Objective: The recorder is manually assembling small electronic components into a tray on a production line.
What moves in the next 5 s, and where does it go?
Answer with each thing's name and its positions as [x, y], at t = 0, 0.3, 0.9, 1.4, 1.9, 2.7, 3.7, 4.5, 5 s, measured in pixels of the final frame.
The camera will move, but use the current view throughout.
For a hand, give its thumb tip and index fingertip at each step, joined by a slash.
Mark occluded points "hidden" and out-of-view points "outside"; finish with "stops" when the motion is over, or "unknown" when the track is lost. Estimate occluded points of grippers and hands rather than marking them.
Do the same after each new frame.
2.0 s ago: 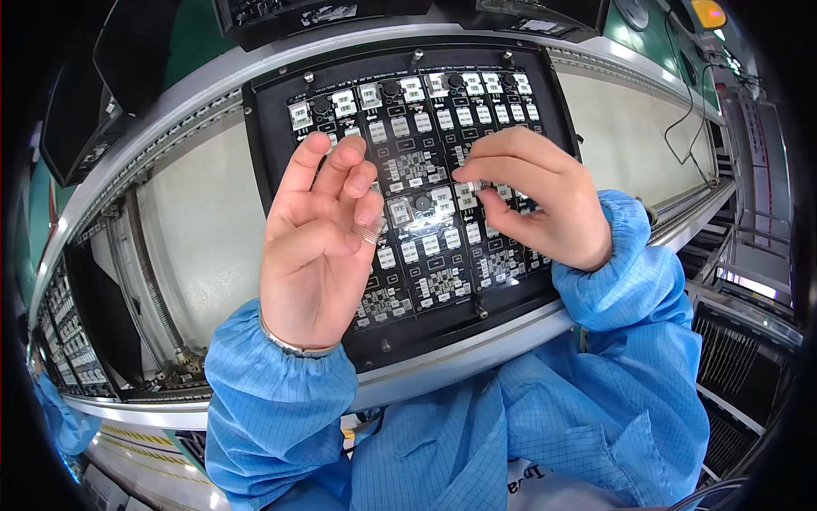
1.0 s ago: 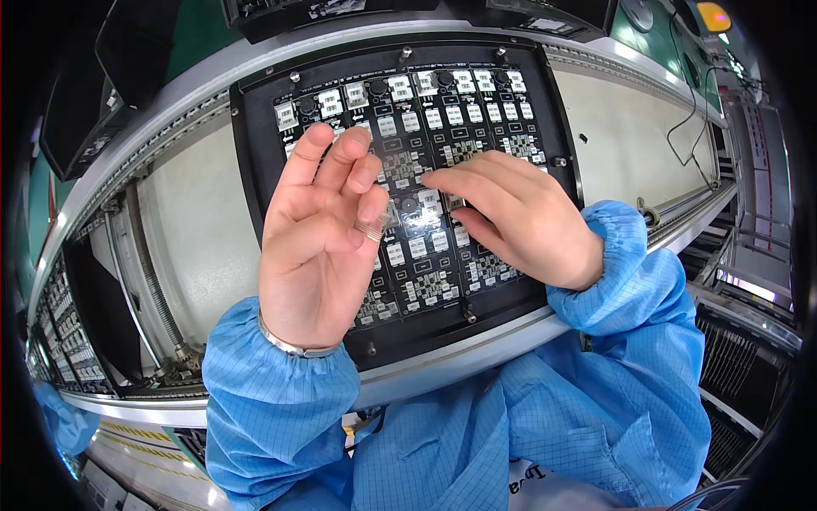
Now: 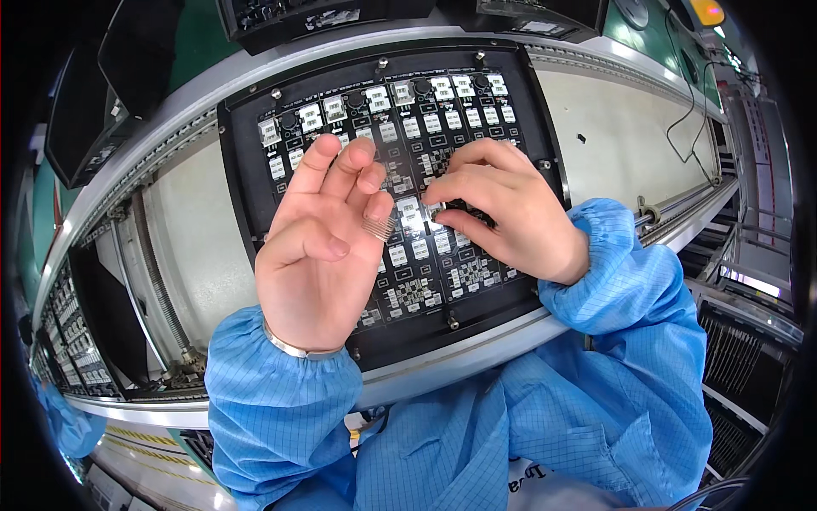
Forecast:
black tray with populated circuit board: [392, 202] [406, 187] stops
square metal connector: [378, 226] [409, 223] [454, 171] [528, 129] [562, 104] [584, 101] [473, 87] stops
handful of metal connectors: hidden hidden hidden hidden [187, 25] [180, 240] [226, 212] [251, 231] [258, 234]
left hand: [330, 261]/[334, 136] [342, 257]/[362, 136] [376, 244]/[384, 113] [170, 72]/[175, 48] [165, 57]/[170, 47] [149, 218]/[164, 222] [201, 193]/[228, 189] [221, 204]/[263, 197] [229, 200]/[270, 195]
right hand: [450, 223]/[433, 196] [463, 219]/[444, 172] [472, 188]/[454, 162] [550, 139]/[545, 117] [551, 118]/[550, 111] [580, 110]/[574, 94] [476, 95]/[457, 72] [486, 101]/[459, 62] [482, 107]/[456, 67]

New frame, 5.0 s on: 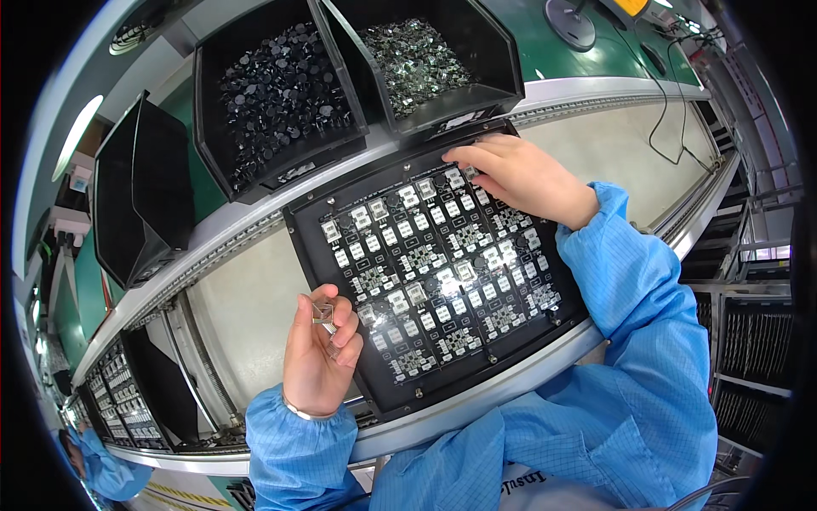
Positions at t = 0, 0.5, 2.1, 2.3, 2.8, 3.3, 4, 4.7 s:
handful of metal connectors: [324, 319] [347, 321] [247, 264] [116, 214] hidden hidden hidden hidden
square metal connector: hidden hidden [495, 255] [505, 241] [507, 222] [496, 244] [499, 246] [498, 251]
left hand: [295, 295]/[329, 288] [315, 295]/[352, 281] [215, 229]/[246, 223] [93, 206]/[102, 195] [80, 261]/[84, 239] outside [252, 509]/[255, 507] [256, 508]/[256, 509]
right hand: [479, 183]/[450, 157] [477, 178]/[456, 158] [502, 250]/[492, 254] [523, 247]/[505, 234] [525, 225]/[512, 215] [512, 249]/[492, 240] [508, 253]/[484, 236] [509, 257]/[484, 240]

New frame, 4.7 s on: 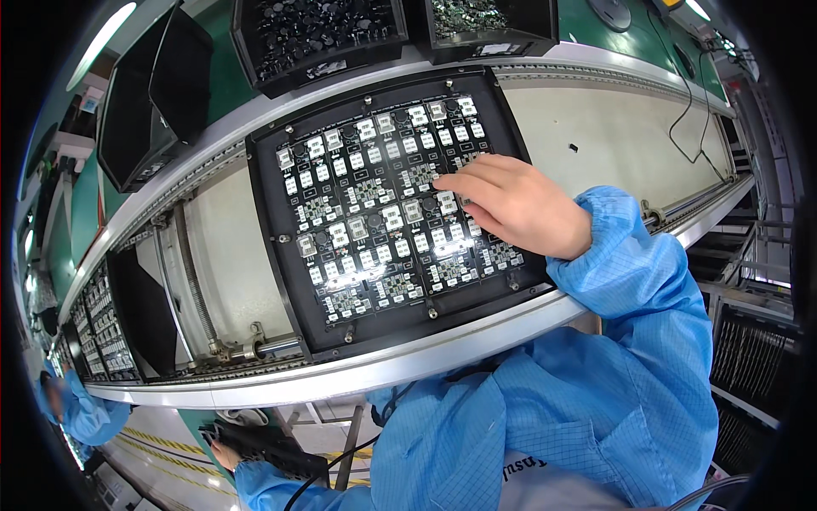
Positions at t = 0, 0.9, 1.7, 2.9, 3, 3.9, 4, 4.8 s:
black tray with populated circuit board: [393, 202] [393, 202] [391, 208] [694, 166] stops
black slotted carrier tray: [266, 454] [273, 446] [398, 478] [639, 119] [643, 112] [658, 153] [663, 156] [661, 147]
left hand: [211, 440]/[211, 441] [225, 436]/[219, 431] [302, 479]/[294, 478] [652, 11]/outside [584, 41]/[543, 27] [622, 129]/[597, 124] [632, 135]/[611, 128] [639, 152]/[620, 150]
right hand: [473, 208]/[442, 181] [523, 160]/[529, 128] [523, 184]/[487, 152] [709, 121]/[696, 118] [702, 122]/[692, 124] [709, 145]/[698, 138] [744, 163]/[735, 157] unknown

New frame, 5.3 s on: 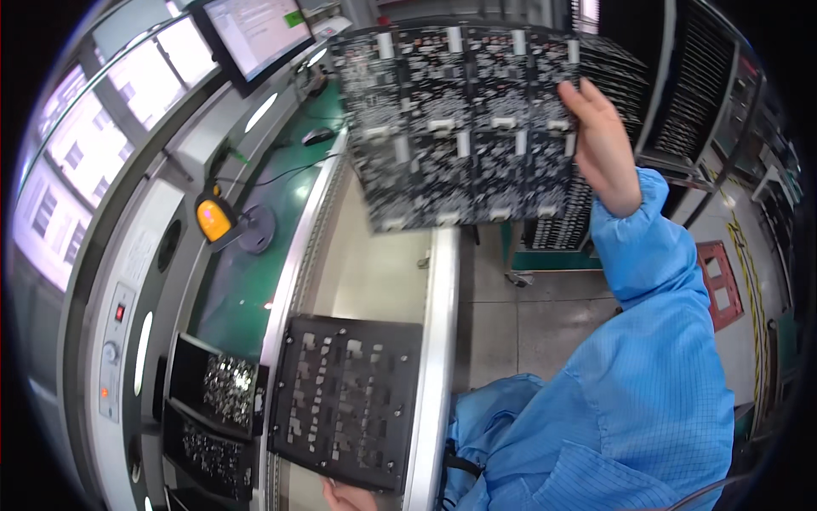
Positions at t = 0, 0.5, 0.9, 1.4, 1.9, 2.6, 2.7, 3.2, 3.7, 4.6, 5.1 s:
black slotted carrier tray: [345, 402] [352, 404] [362, 401] [361, 391] [322, 377] stops
black and white circuit board panel: [460, 128] [317, 215] [280, 298] [266, 305] [262, 321] [364, 348] [352, 335] [335, 364] [331, 378] stops
left hand: [325, 479]/[332, 459] [331, 491]/[333, 473] [338, 483]/[330, 462] [342, 473]/[329, 450] [305, 389]/[271, 367] [278, 430]/[298, 396] [264, 449]/[269, 415] [372, 429]/[341, 410] [398, 431]/[358, 416] [301, 422]/[285, 412] [300, 417]/[280, 410]
right hand: [568, 86]/[550, 75] [408, 182]/[392, 167] [326, 312]/[317, 314] [315, 311]/[303, 316] [326, 323]/[308, 335] [344, 279]/[339, 286] [345, 271]/[341, 277] [349, 303]/[331, 290] [393, 357]/[362, 358] [406, 309]/[374, 317] [323, 331]/[309, 334]

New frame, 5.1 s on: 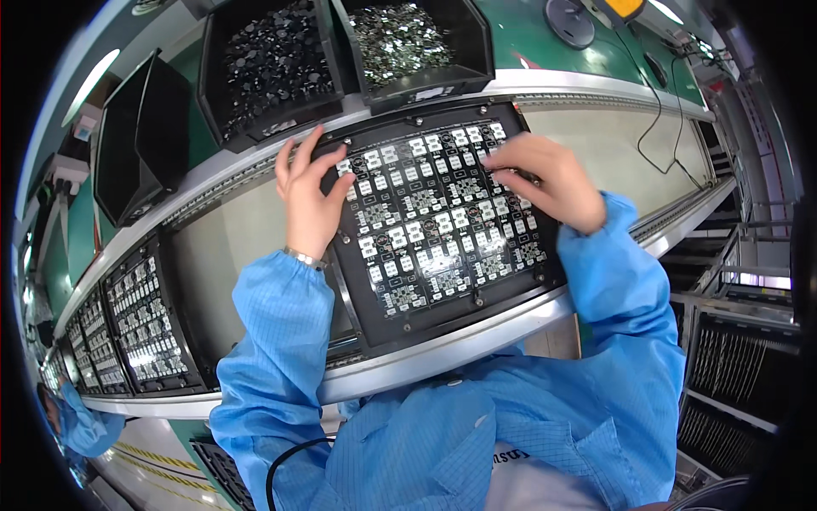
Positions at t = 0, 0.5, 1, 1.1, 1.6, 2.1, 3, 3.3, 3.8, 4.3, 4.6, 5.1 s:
small silver component: hidden hidden hidden hidden hidden [370, 75] [416, 102] [410, 148] [405, 139] hidden hidden hidden
small round black component: hidden hidden hidden hidden hidden hidden [286, 75] [334, 110] [381, 149] [381, 150] [405, 134] [410, 138]
left hand: [346, 179]/[341, 150] [352, 177]/[350, 151] [358, 205]/[332, 157] [361, 218]/[327, 169] [367, 218]/[327, 187] [290, 87]/[273, 48] [287, 79]/[287, 64] [325, 116]/[321, 99] [375, 160]/[381, 144] [377, 157]/[381, 136] [395, 144]/[413, 117] [391, 146]/[427, 121]
right hand: [500, 183]/[488, 164] [424, 134]/[416, 123] [496, 118]/[491, 100] [492, 114]/[491, 100] [433, 74]/[432, 61] [369, 73]/[368, 66] [418, 109]/[413, 101] [419, 149]/[409, 144] [421, 149]/[406, 138] [428, 120]/[413, 90] [398, 72]/[380, 59] [397, 75]/[387, 71]

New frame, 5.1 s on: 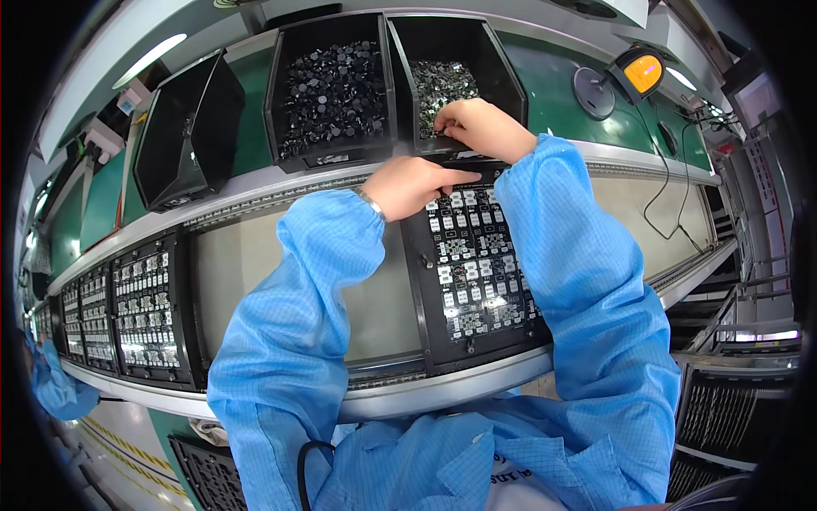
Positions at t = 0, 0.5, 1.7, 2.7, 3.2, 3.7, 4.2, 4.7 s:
small silver component: [439, 132] [441, 132] [467, 102] [449, 276] hidden hidden hidden hidden
small round black component: hidden hidden hidden [386, 106] [426, 246] [421, 243] [435, 271] [427, 274]
left hand: [435, 197]/[473, 178] [435, 196]/[467, 185] [428, 201]/[455, 191] [375, 112]/[376, 101] [418, 261]/[420, 243] [420, 256]/[424, 238] [426, 278]/[436, 263] [413, 276]/[427, 266]
right hand: [449, 130]/[439, 126] [453, 130]/[445, 124] [477, 105]/[475, 98] [458, 280]/[457, 272] [492, 115]/[491, 106] [474, 127]/[472, 126] [482, 114]/[485, 113] [483, 108]/[480, 103]

